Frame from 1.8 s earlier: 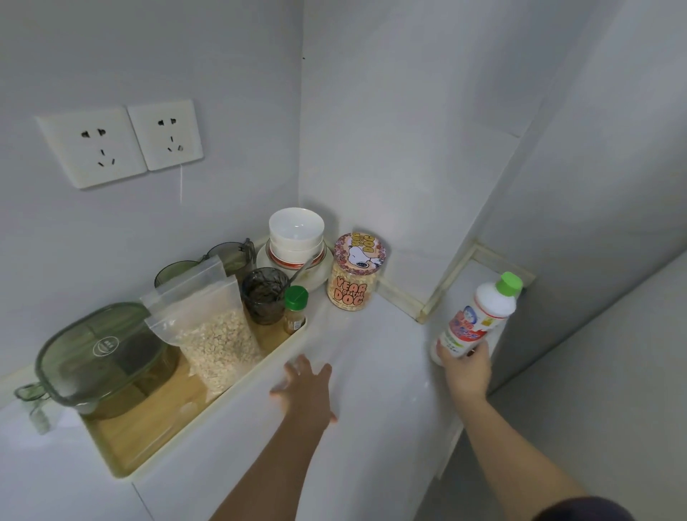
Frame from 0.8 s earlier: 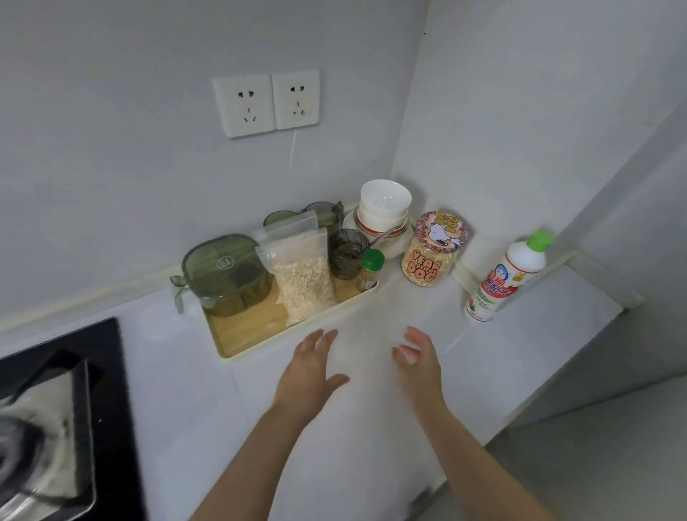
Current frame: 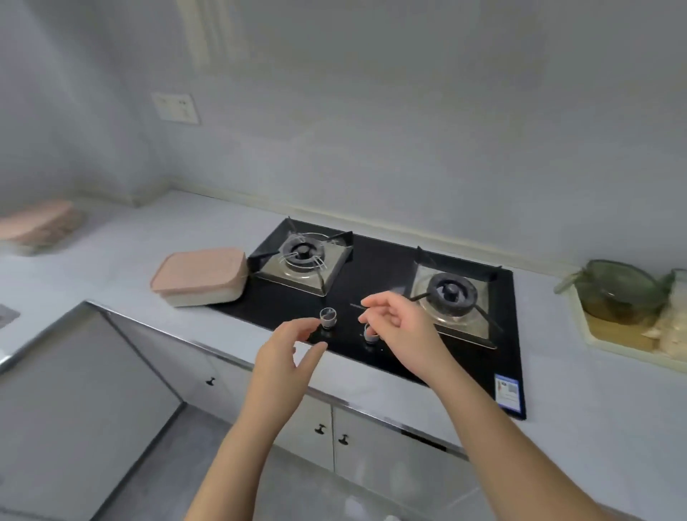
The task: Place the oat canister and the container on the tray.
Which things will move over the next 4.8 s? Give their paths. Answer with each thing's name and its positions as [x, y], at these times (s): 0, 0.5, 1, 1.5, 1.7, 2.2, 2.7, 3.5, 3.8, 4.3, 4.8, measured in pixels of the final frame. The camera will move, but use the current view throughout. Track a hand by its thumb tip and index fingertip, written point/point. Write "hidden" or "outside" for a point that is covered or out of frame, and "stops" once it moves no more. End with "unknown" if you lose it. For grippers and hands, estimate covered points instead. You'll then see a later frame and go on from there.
food container with pink lid: [201, 276] [201, 276] [203, 278] [170, 268] [168, 269] [179, 247] [257, 275] [500, 347] [620, 370] [667, 404] [665, 411]
left hand: [321, 343]/[323, 321] [181, 297]/[183, 285] [154, 271]/[153, 268] [128, 241]/[129, 249] [128, 246]/[121, 250] [133, 212]/[147, 211] [190, 243]/[207, 244] [432, 285]/[438, 282] [553, 303]/[557, 301] [629, 360]/[628, 360] [642, 377]/[642, 379]
right hand: [371, 316]/[360, 307] [225, 285]/[223, 279] [223, 268]/[232, 265] [187, 266]/[189, 264] [185, 265]/[187, 256] [192, 243]/[199, 224] [270, 286]/[268, 256] [563, 388]/[569, 372] outside outside outside

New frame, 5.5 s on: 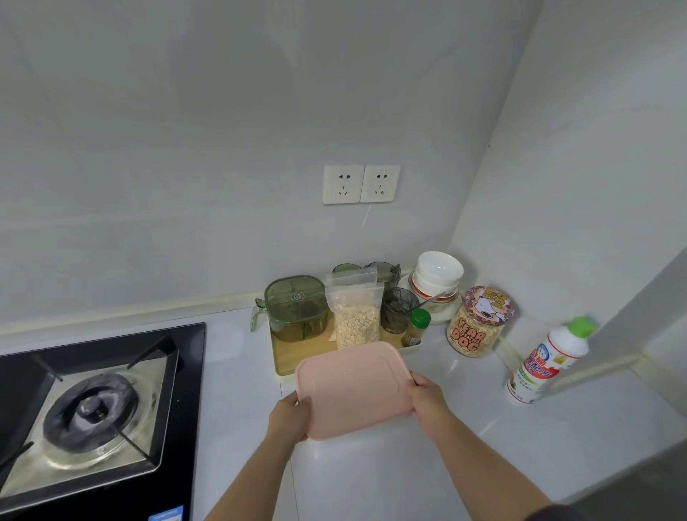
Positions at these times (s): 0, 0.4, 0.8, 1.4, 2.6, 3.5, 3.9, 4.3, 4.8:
left hand: [302, 402]/[308, 392] [304, 397]/[297, 391] [199, 435]/[209, 416] unknown
right hand: [410, 384]/[399, 374] [409, 379]/[403, 370] [303, 398]/[301, 375] outside unknown

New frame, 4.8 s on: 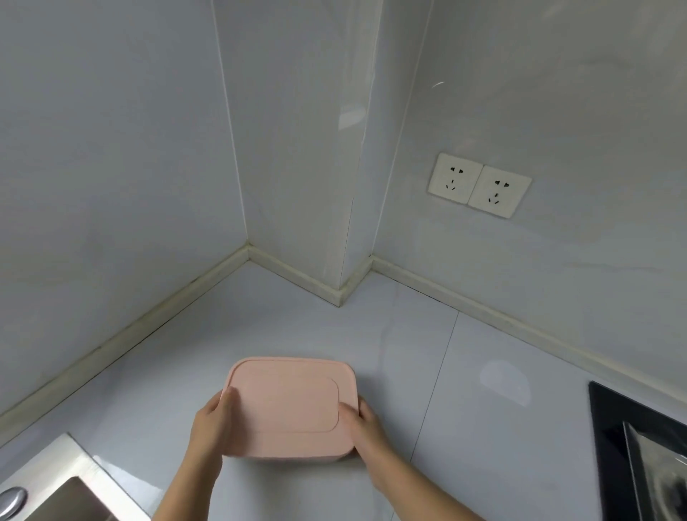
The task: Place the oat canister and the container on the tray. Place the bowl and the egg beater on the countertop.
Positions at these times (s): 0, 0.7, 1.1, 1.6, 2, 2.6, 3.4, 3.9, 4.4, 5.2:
food container with pink lid: [290, 408] [458, 457] outside hidden hidden hidden hidden hidden hidden hidden
left hand: [232, 388]/[241, 387] [398, 440]/[395, 408] outside unknown
right hand: [338, 407]/[336, 394] [540, 494]/[518, 447] outside unknown

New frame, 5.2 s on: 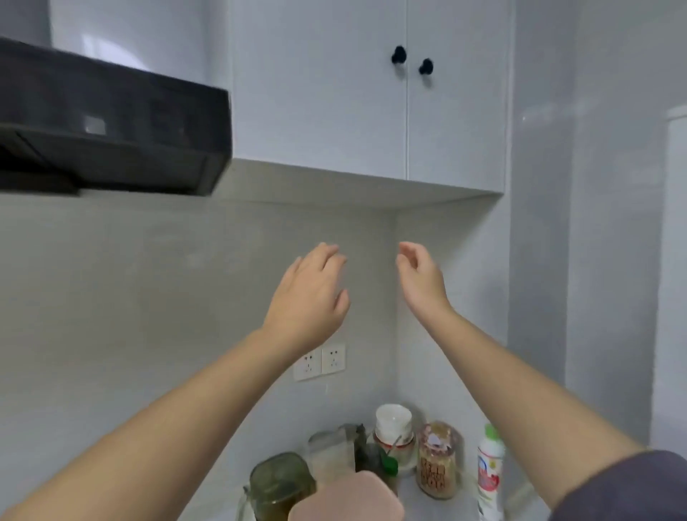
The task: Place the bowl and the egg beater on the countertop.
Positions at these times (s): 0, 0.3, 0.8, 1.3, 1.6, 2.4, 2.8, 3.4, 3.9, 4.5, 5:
white cabinet door with black knob: [319, 81] [319, 81] [319, 81] outside outside outside outside outside stops
white bowl with leaf pattern: hidden hidden hidden hidden hidden hidden [297, 138] [297, 138] [297, 138] [321, 118] [339, 104]
left hand: [342, 285]/[342, 253] [347, 183]/[348, 171] [387, 63]/[391, 43] [405, 38]/[405, 37] outside outside outside [314, 131]/[322, 131] [298, 138]/[289, 154] [303, 98]/[276, 113] [326, 80]/[325, 96]
right hand: [400, 258]/[397, 247] [409, 169]/[409, 158] [419, 134]/[410, 118] [417, 119]/[402, 130] [451, 61]/[445, 89] outside [375, 57]/[349, 48] [373, 122]/[361, 131] [301, 142]/[298, 123] [322, 124]/[335, 116] [348, 106]/[348, 84]

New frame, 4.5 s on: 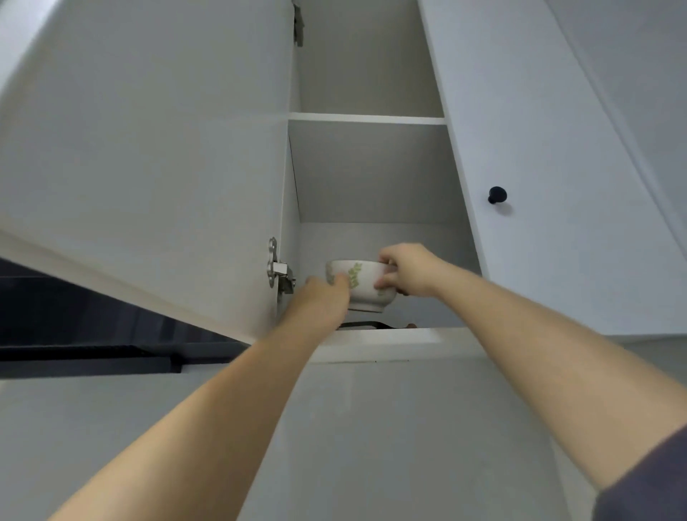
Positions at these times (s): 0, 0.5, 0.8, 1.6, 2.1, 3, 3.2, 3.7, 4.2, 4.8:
white bowl with leaf pattern: [362, 285] [368, 272] [350, 276] [360, 264] hidden hidden hidden hidden hidden hidden
wire whisk with orange handle: hidden hidden hidden [417, 248] [501, 463] hidden hidden hidden hidden hidden
left hand: [340, 268]/[321, 285] [360, 245]/[359, 263] [347, 252]/[335, 265] [353, 241]/[343, 248] unknown
right hand: [375, 286]/[387, 276] [397, 264]/[396, 241] [391, 325]/[396, 328] [439, 267]/[429, 278] outside unknown

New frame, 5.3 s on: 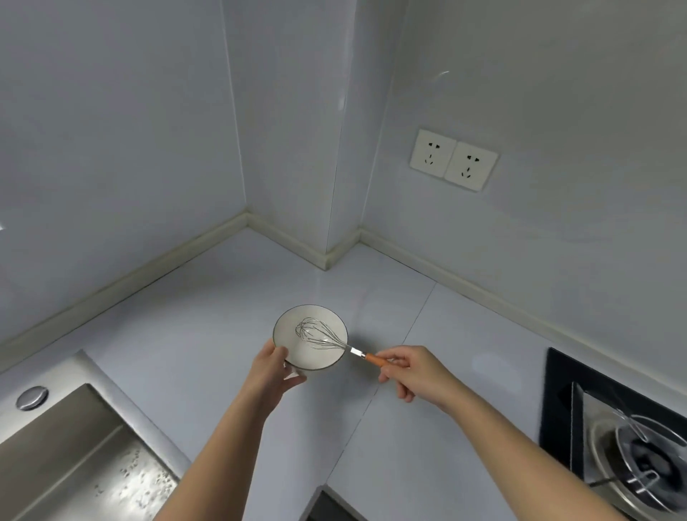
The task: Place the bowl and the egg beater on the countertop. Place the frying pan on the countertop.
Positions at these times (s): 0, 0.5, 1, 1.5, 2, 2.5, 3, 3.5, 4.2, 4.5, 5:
white bowl with leaf pattern: [310, 338] [309, 313] [310, 308] [307, 309] [307, 309] hidden hidden hidden hidden hidden hidden
wire whisk with orange handle: [341, 346] [330, 321] [332, 315] [332, 317] [332, 317] hidden hidden hidden hidden hidden hidden
left hand: [285, 358]/[297, 341] [287, 325]/[293, 315] [291, 317]/[290, 323] [310, 339]/[308, 349] outside unknown
right hand: [388, 369]/[374, 357] [362, 330]/[355, 325] [362, 315]/[358, 320] [406, 330]/[399, 339] outside unknown

